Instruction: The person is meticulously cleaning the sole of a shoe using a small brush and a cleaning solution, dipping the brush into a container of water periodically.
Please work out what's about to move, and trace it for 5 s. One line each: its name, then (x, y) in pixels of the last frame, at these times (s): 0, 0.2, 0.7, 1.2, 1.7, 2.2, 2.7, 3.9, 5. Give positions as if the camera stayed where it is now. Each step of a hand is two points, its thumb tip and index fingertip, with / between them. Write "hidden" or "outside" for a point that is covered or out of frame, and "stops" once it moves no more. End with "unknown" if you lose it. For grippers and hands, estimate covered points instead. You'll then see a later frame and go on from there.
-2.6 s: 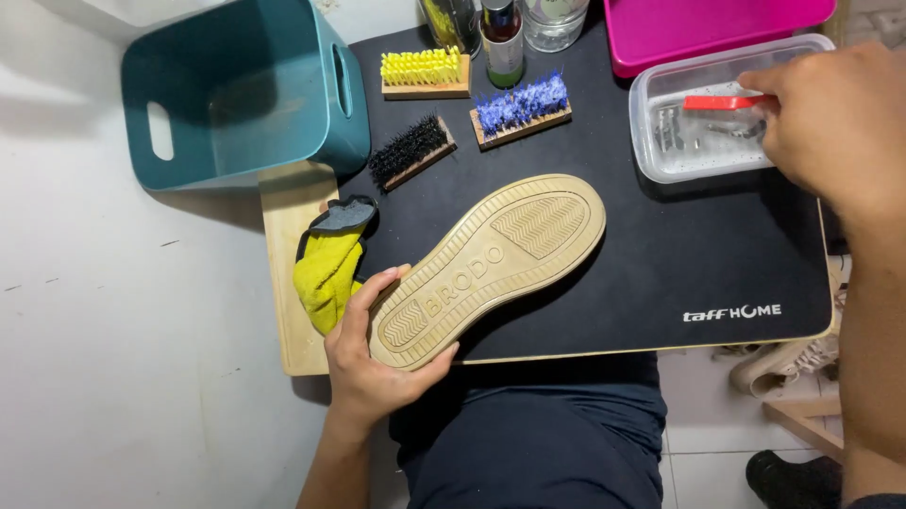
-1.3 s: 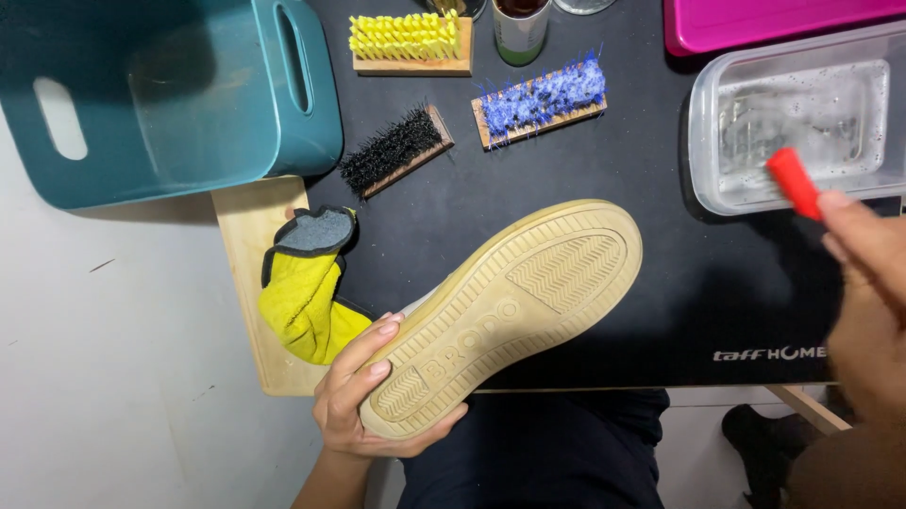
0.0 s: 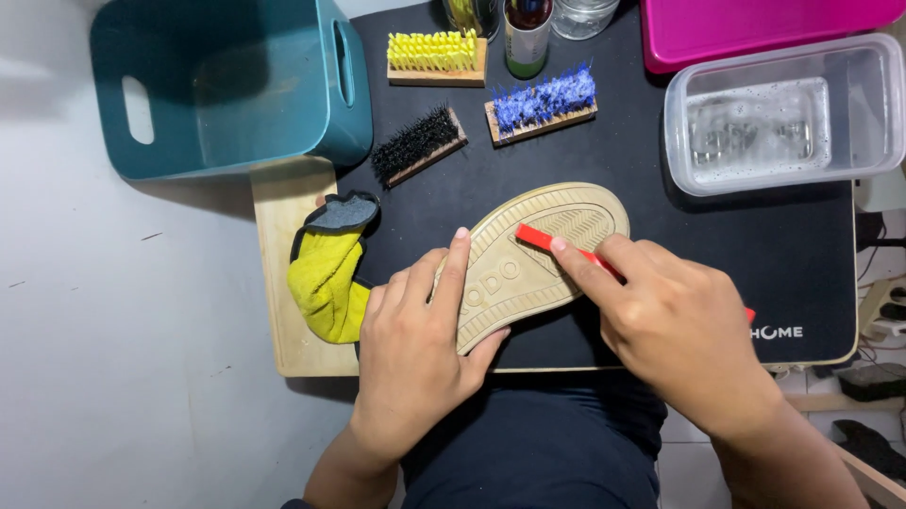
small red brush: (606, 266) (624, 261) (643, 261) (649, 243) (676, 232) (697, 256) (679, 253) (659, 258) (663, 260)
right hand: (617, 285)/(563, 248) (630, 275)/(572, 240) (648, 276)/(592, 245) (659, 269)/(603, 235) (680, 254)/(621, 221) (705, 275)/(650, 234) (686, 281)/(632, 228) (663, 295)/(607, 228) (666, 286)/(600, 231)

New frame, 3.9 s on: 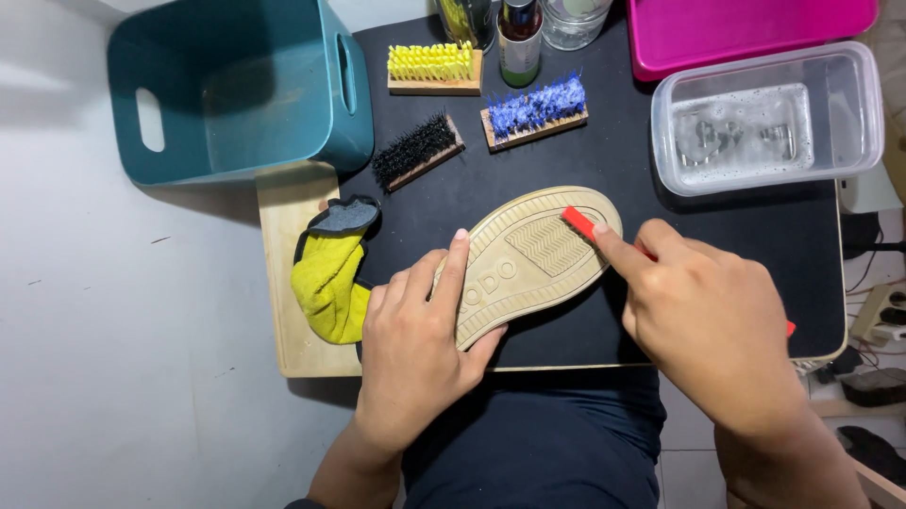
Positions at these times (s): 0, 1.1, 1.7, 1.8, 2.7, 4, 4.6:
small red brush: (644, 257) (648, 259) (622, 265) (619, 261) (594, 273) (588, 273) (604, 291)
right hand: (650, 293)/(594, 229) (652, 284)/(587, 232) (627, 285)/(572, 240) (629, 291)/(568, 241) (601, 302)/(560, 258) (596, 313)/(550, 253) (606, 318)/(563, 261)

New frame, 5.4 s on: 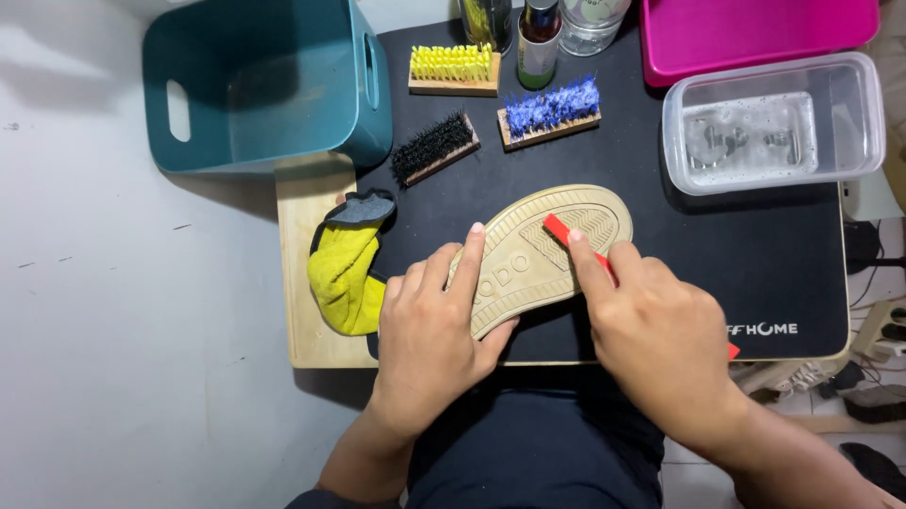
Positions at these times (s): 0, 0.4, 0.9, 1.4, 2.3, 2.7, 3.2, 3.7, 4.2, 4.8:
small red brush: (609, 267) (622, 262) (660, 285) (676, 279) (662, 261) (672, 270) (699, 283) (689, 262) (656, 278) (684, 306)
right hand: (616, 300)/(579, 238) (631, 298)/(594, 236) (665, 318)/(607, 250) (681, 305)/(631, 244) (671, 289)/(617, 231) (688, 296)/(628, 237) (712, 307)/(653, 255) (698, 283)/(638, 234) (674, 306)/(620, 243) (689, 330)/(634, 267)

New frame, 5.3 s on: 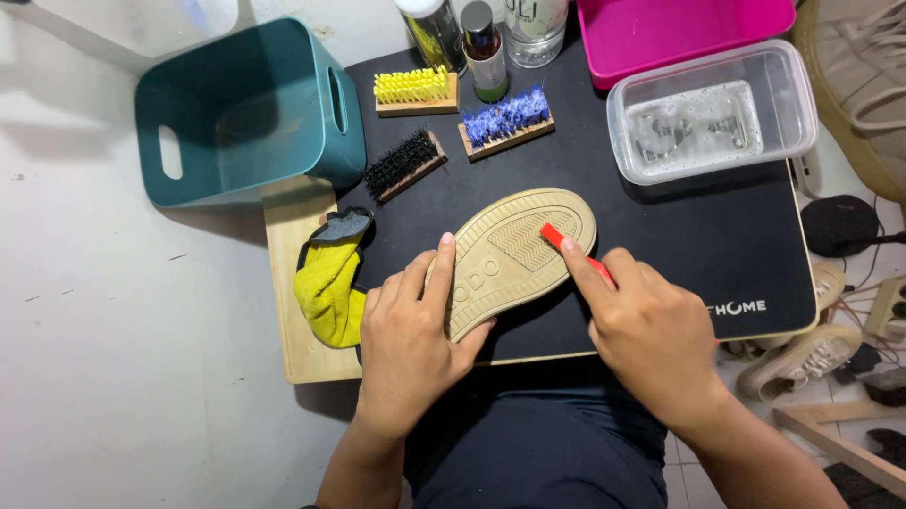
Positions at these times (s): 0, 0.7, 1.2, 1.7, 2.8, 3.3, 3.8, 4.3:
shoe with tan rubber sole: (481, 274) (485, 278) (483, 275) (483, 276) (499, 272) (492, 272) (484, 281) (485, 281)
small red brush: (603, 273) (600, 276) (592, 268) (594, 294) (649, 286) (581, 276) (590, 290) (603, 292)
left hand: (491, 322)/(447, 237) (492, 323)/(448, 240) (492, 323)/(449, 237) (491, 323)/(448, 243) (500, 300)/(458, 251) (496, 304)/(455, 249) (487, 325)/(447, 252) (485, 331)/(448, 254)
right hand: (615, 295)/(564, 240) (616, 308)/(562, 243) (604, 298)/(545, 235) (610, 315)/(562, 258) (642, 272)/(611, 251) (597, 282)/(552, 248) (604, 302)/(561, 263) (607, 297)/(564, 263)

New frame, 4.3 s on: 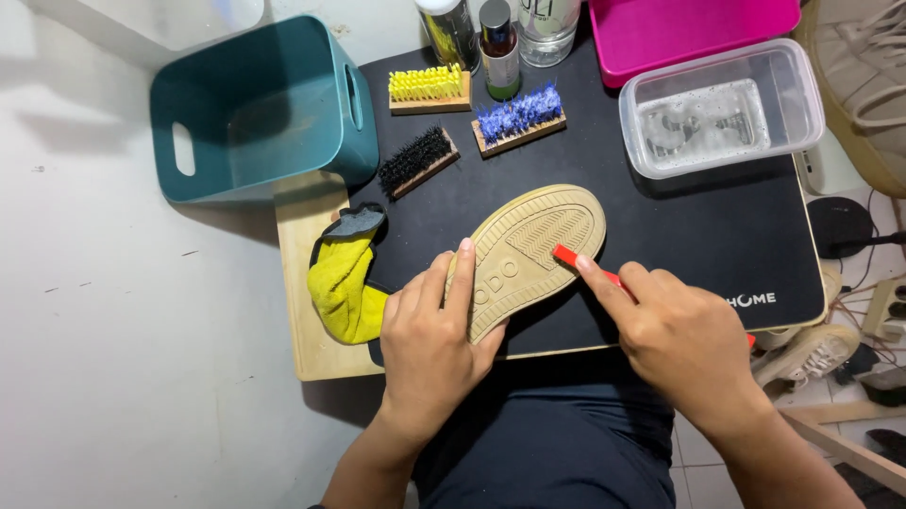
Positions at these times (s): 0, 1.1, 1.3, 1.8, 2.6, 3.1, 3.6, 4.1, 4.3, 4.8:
shoe with tan rubber sole: (503, 273) (498, 277) (498, 275) (495, 272) (495, 272) (499, 274) (498, 262) (513, 242) stops
small red brush: (620, 283) (603, 272) (607, 278) (576, 276) (578, 282) (585, 280) (640, 285) (624, 255) stops
left hand: (502, 324)/(466, 246) (498, 326)/(464, 250) (499, 325)/(464, 250) (501, 325)/(460, 243) (500, 325)/(461, 242) (500, 326)/(464, 246) (503, 306)/(465, 232) (517, 278)/(516, 230) (515, 270)/(527, 231) (503, 279)/(534, 237)
right hand: (623, 287)/(581, 255) (612, 285)/(576, 257) (615, 290)/(578, 258) (587, 294)/(553, 246) (579, 290)/(546, 257) (595, 293)/(554, 249) (651, 279)/(609, 248) (620, 238)/(607, 223) stops

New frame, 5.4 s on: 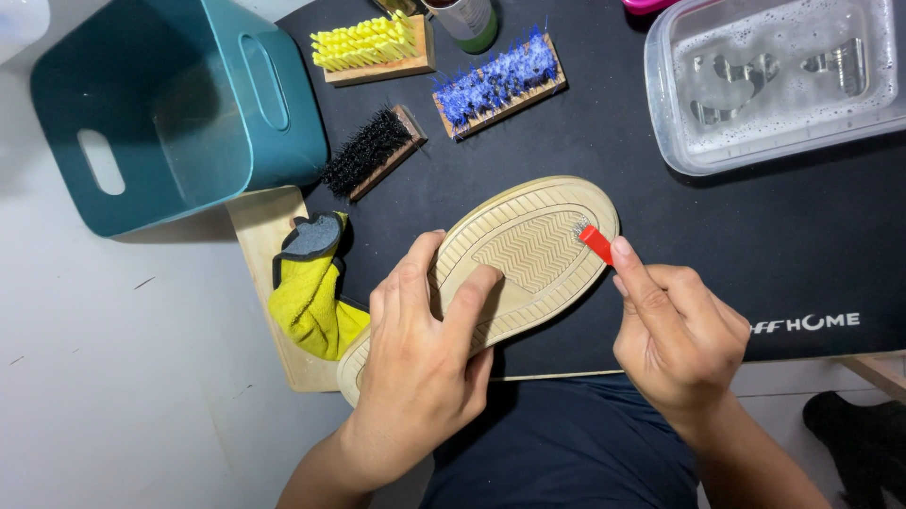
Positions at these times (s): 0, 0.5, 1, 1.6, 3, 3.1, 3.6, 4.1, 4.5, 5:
shoe with tan rubber sole: (487, 288) (486, 293) (483, 311) (472, 321) (473, 316) (475, 318) stops
small red brush: (644, 288) (661, 290) (627, 345) (587, 322) (661, 328) (631, 305) (648, 296) (679, 301) (713, 301) (816, 69)
left hand: (474, 347)/(493, 278) (483, 347)/(484, 276) (493, 358)/(474, 281) (491, 363)/(464, 289) (493, 365)/(464, 285) (493, 363)/(464, 281) (495, 368)/(469, 287) stops
right hand: (630, 255)/(620, 245) (635, 261)/(624, 248) (633, 351)/(581, 308) (610, 342)/(550, 299) (672, 343)/(602, 285) (653, 318)/(577, 268) (664, 334)/(607, 267) (682, 327)/(634, 263) (723, 325)/(668, 250) (868, 111)/(732, 60)

